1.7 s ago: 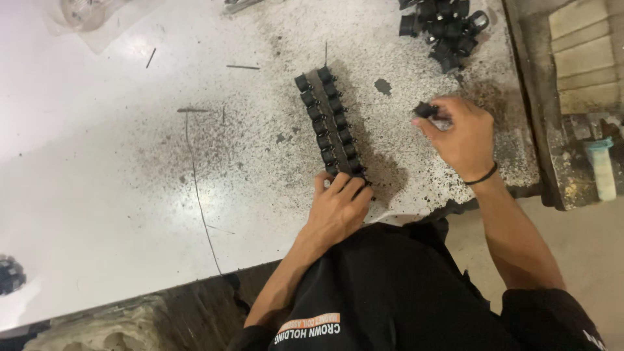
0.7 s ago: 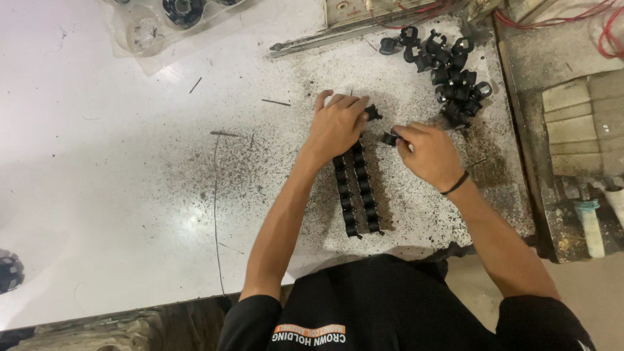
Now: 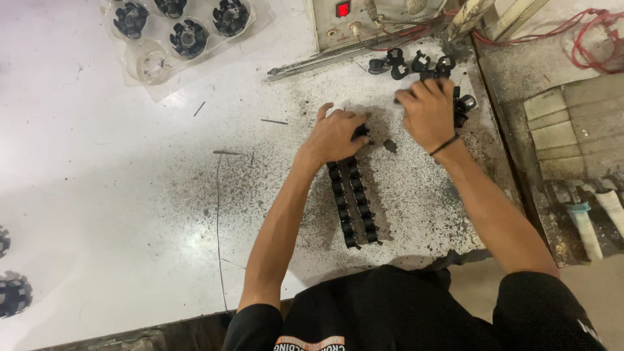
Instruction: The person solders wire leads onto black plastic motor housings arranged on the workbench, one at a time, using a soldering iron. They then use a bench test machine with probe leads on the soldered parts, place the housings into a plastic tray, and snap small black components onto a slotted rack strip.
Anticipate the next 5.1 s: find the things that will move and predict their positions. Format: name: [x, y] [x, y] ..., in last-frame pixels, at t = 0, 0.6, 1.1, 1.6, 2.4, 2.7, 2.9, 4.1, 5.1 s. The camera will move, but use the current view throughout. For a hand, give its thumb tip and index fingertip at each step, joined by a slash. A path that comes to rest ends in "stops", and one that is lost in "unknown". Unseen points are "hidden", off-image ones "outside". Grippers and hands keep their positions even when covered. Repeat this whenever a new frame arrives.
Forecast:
small black plastic bobbin: [400, 98] [366, 158] [364, 145] [364, 145] [366, 152] stops
small black plastic bobbin: hidden [405, 107] [395, 137] [372, 166] [370, 165] [369, 164] [368, 163] [371, 167] [371, 167]
small black plastic bobbin: hidden hidden hidden [431, 124] [376, 170] [394, 169] [391, 178] hidden [374, 180]
small black plastic bobbin: hidden hidden hidden hidden hidden hidden hidden [450, 136] [383, 211]
left hand: [361, 139]/[366, 118] [363, 144]/[370, 124] [366, 159]/[375, 127] [368, 160]/[376, 128] [367, 159]/[376, 130] [369, 166]/[378, 124] [369, 175]/[376, 125] [374, 189]/[384, 128] [376, 200]/[378, 195]
right hand: [412, 102]/[402, 97] [372, 162]/[376, 162] [401, 141]/[402, 139] [427, 136]/[421, 127] [372, 172]/[377, 171] [387, 176]/[395, 162] [393, 186]/[397, 181] [378, 198]/[392, 203] [386, 219]/[392, 218]

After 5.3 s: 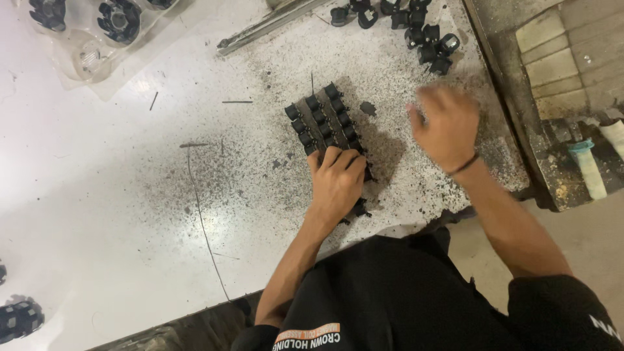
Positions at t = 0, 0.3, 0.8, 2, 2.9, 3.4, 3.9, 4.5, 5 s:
small black plastic bobbin: [441, 65] [424, 105] [376, 182] [380, 198] hidden hidden hidden hidden hidden
small black plastic bobbin: hidden hidden hidden [424, 144] [346, 77] stops
small black plastic bobbin: hidden hidden hidden hidden [363, 4] [358, 95] [355, 92] [351, 88] hidden
small black plastic bobbin: hidden hidden hidden hidden hidden hidden [385, 44] [359, 106] [352, 96]
small black plastic bobbin: hidden hidden hidden hidden hidden hidden hidden [411, 37] [385, 116]
left hand: [360, 167]/[362, 161] [364, 181]/[364, 176] [365, 183]/[367, 178] [371, 195]/[374, 190] [329, 89]/[333, 73] [345, 80]/[351, 67] [325, 88]/[328, 80] [353, 94]/[359, 73] [359, 115]/[364, 80]
right hand: [406, 114]/[417, 104] [416, 110]/[431, 101] [382, 168]/[392, 171] [406, 133]/[414, 137] [372, 31]/[361, 16] [367, 101]/[370, 99] [383, 52]/[386, 39] [364, 113]/[370, 110] [390, 118]/[393, 117]

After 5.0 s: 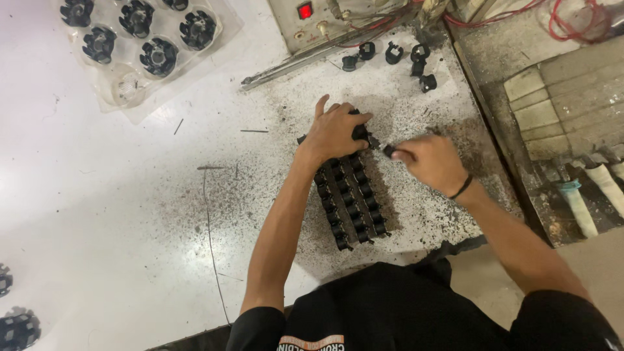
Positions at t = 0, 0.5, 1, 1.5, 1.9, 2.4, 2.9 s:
small black plastic bobbin: [360, 133] [361, 133] [367, 144] [367, 144] [367, 144] [367, 144] hidden
small black plastic bobbin: [389, 151] [369, 155] [370, 153] [375, 157] stops
small black plastic bobbin: [428, 83] [427, 83] [378, 167] [376, 166] [378, 169] stops
small black plastic bobbin: [417, 68] [417, 68] [417, 68] [410, 90] [392, 187] [378, 180] [381, 186]
small black plastic bobbin: [420, 53] [420, 53] [420, 53] [420, 53] [420, 53] [418, 55] [426, 133]
left hand: [365, 149]/[370, 118] [368, 148]/[373, 115] [371, 164]/[374, 116] [376, 169]/[375, 112] [378, 177]/[382, 111] [377, 173]/[379, 116] [381, 191]/[385, 118]
right hand: [393, 153]/[396, 152] [429, 96]/[423, 86] [379, 177]/[388, 178] [403, 92]/[414, 71] [394, 193]/[394, 184] [415, 73]/[421, 64] [430, 135]/[429, 132]

